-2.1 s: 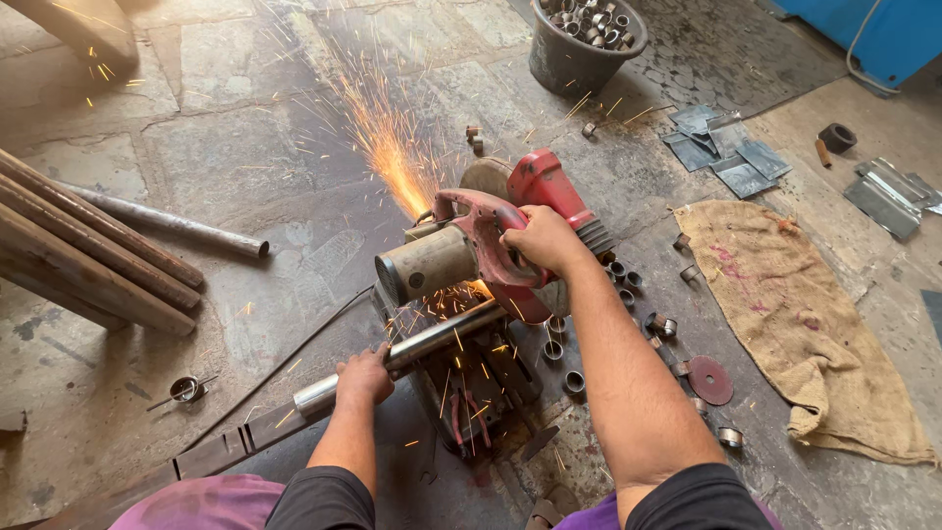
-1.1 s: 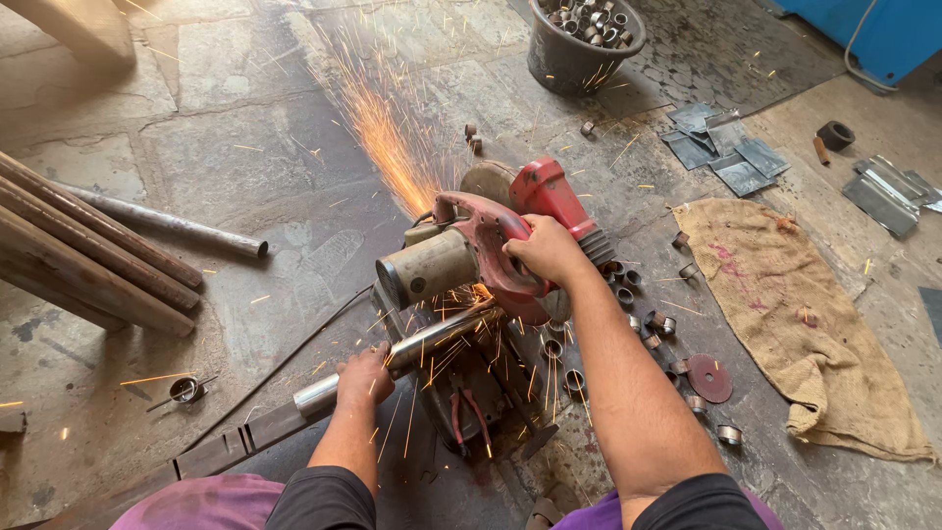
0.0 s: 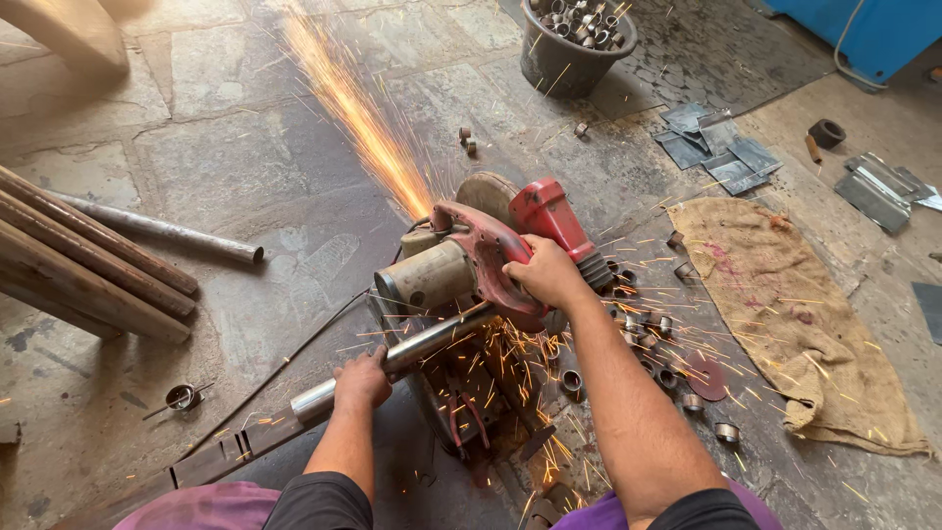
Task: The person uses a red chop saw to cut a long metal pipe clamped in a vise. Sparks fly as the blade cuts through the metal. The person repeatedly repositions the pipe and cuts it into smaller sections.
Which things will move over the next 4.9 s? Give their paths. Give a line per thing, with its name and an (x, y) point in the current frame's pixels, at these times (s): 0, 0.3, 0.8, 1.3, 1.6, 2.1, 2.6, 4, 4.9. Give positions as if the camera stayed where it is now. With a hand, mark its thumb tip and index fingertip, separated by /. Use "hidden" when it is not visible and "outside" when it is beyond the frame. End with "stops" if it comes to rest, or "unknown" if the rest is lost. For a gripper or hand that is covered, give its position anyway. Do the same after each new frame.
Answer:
red chop saw: (493, 266) (494, 269) (494, 272) (494, 274) (495, 276) (497, 281) (498, 283) (483, 233) (482, 228)
shiny steel pipe: (397, 358) (397, 358) (395, 358) (395, 355) (395, 356) (395, 359) (394, 358) (404, 355) (413, 332)
left hand: (391, 378)/(384, 349) (386, 379)/(382, 348) (386, 378)/(382, 346) (388, 379)/(376, 351) (382, 379)/(374, 343) (387, 381)/(375, 340) (389, 388)/(377, 341) (372, 390)/(368, 359) (398, 360)/(396, 327)
right hand: (507, 269)/(507, 253) (508, 274)/(509, 253) (509, 282)/(510, 260) (511, 288)/(513, 265) (512, 292)/(513, 270) (513, 298)/(516, 272) (515, 302)/(517, 277) (498, 199)/(499, 199) (494, 193)/(498, 194)

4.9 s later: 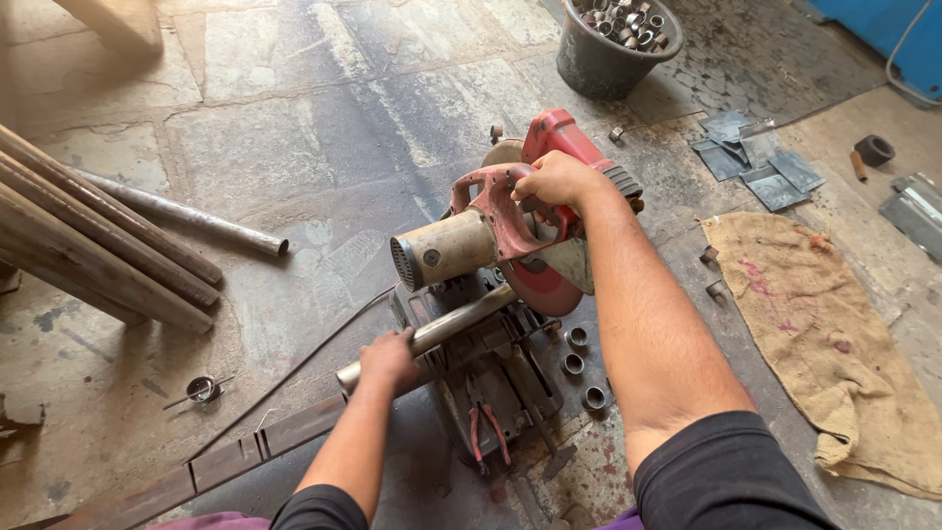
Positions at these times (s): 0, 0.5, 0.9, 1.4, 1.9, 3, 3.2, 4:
red chop saw: (505, 233) (503, 233) (506, 239) (508, 251) (512, 258) (511, 259) stops
shiny steel pipe: (428, 336) (406, 361) (430, 357) stops
left hand: (411, 364)/(411, 330) (365, 392)/(375, 354) (409, 384)/(408, 352) (411, 380)/(408, 350) (408, 379)/(406, 349) stops
right hand: (520, 197)/(523, 197) (515, 197)/(519, 199) (519, 208)/(520, 208) (527, 232)/(528, 232) (529, 248)/(530, 247) (527, 251)/(529, 245) stops

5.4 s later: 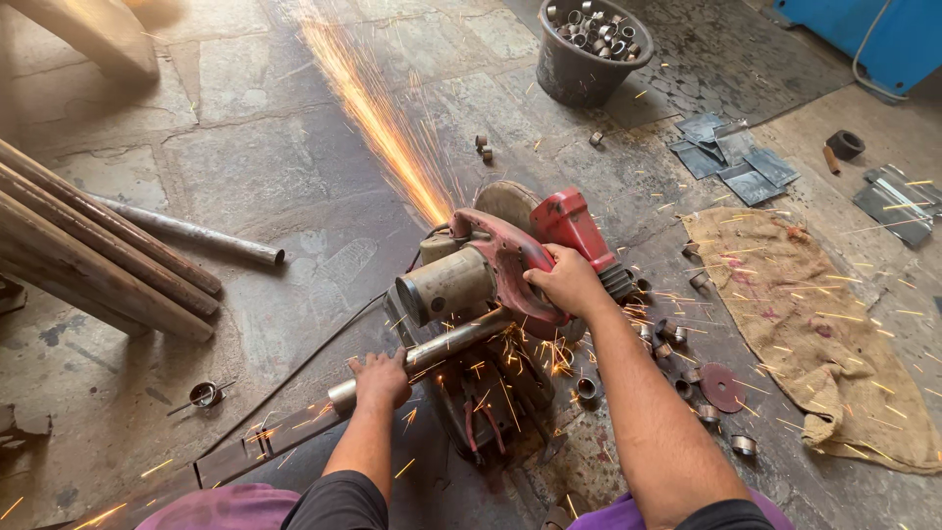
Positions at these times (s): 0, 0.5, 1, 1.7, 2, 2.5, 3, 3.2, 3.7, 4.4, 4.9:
red chop saw: (511, 272) (511, 276) (511, 279) (514, 281) (515, 282) (514, 282) (518, 290) (512, 272) (501, 236) (491, 223) (493, 220)
shiny steel pipe: (425, 355) (425, 354) (424, 355) (426, 352) (426, 353) (425, 353) (424, 357) (422, 356) (431, 351) (424, 328) (456, 313)
left hand: (396, 377)/(399, 348) (397, 378)/(400, 348) (406, 380)/(390, 334) (410, 382)/(389, 334) (416, 384)/(390, 333) (414, 387)/(391, 332) (411, 389)/(394, 338) (407, 384)/(393, 350) (392, 385)/(390, 355) (394, 364)/(399, 328) (450, 329)/(452, 307)
right hand: (527, 276)/(529, 261) (529, 284)/(531, 265) (530, 292)/(534, 270) (534, 298)/(538, 275) (534, 300)/(538, 278) (533, 302)/(535, 280) (540, 315)/(544, 291) (533, 286)/(531, 268) (514, 206)/(515, 206) (498, 179)/(508, 183) (507, 181)/(513, 185)

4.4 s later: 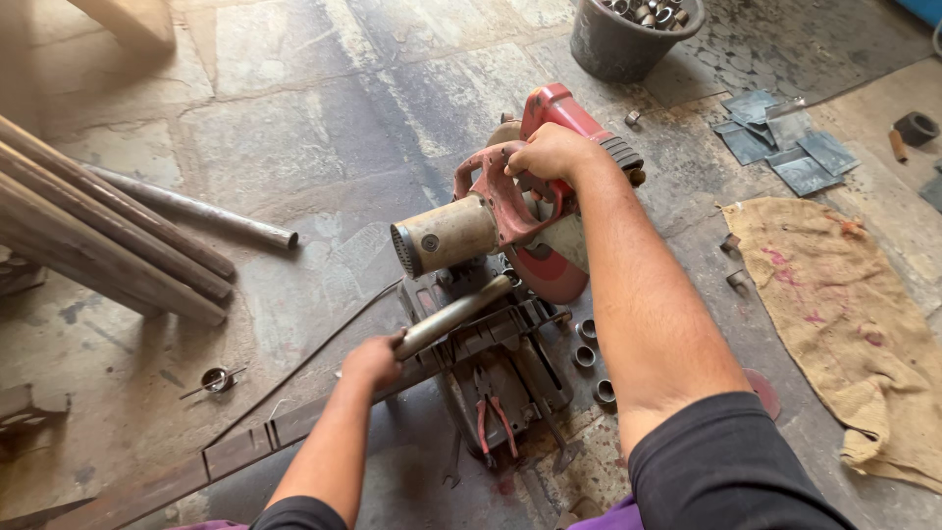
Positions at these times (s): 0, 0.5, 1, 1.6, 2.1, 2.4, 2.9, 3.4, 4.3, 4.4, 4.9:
red chop saw: (503, 221) (505, 218) (502, 224) (511, 235) (511, 238) (514, 248) (516, 251) (517, 249) (519, 255) stops
shiny steel pipe: (430, 328) (464, 314) (420, 336) (443, 349) stops
left hand: (397, 366)/(403, 328) (457, 331)/(460, 308) (367, 374)/(382, 344) (415, 385)/(408, 346) (407, 382)/(399, 355) (405, 382)/(399, 355) (399, 380)/(397, 354) (407, 379)/(399, 352) (401, 379)/(397, 350) stops
right hand: (513, 172)/(524, 177) (522, 174)/(529, 179) (512, 178)/(522, 180) (524, 205)/(529, 203) (527, 211)/(528, 208) (532, 229)/(533, 228) (531, 241)/(534, 235) (533, 239)/(532, 235) (534, 245)/(534, 238) (535, 246)/(536, 239) (533, 252)/(537, 245)

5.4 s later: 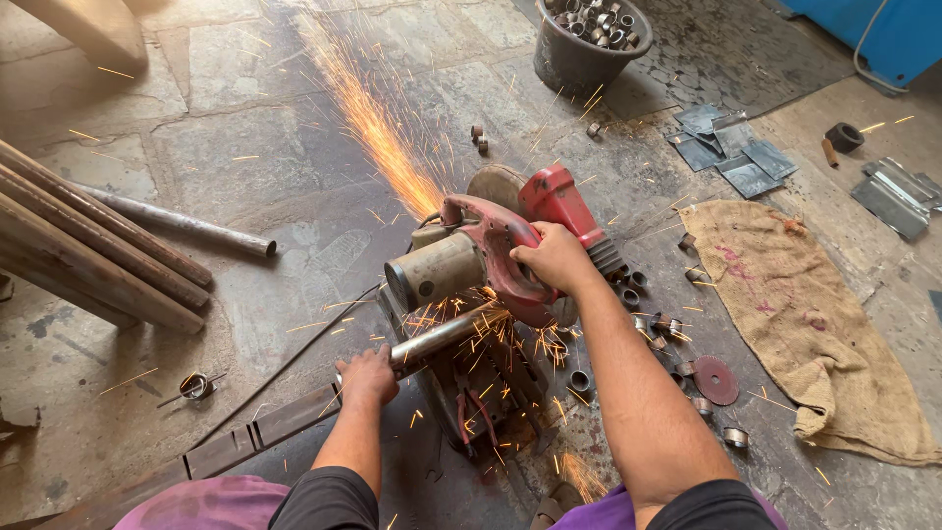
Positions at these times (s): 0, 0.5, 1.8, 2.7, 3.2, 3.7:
red chop saw: (500, 258) (503, 263) (506, 273) (506, 278) (507, 279) (509, 266)
right hand: (515, 254)/(520, 249) (517, 264)/(520, 251) (524, 287)/(527, 267) (528, 297)/(531, 276) (530, 300)/(534, 277) (532, 271)/(534, 259)

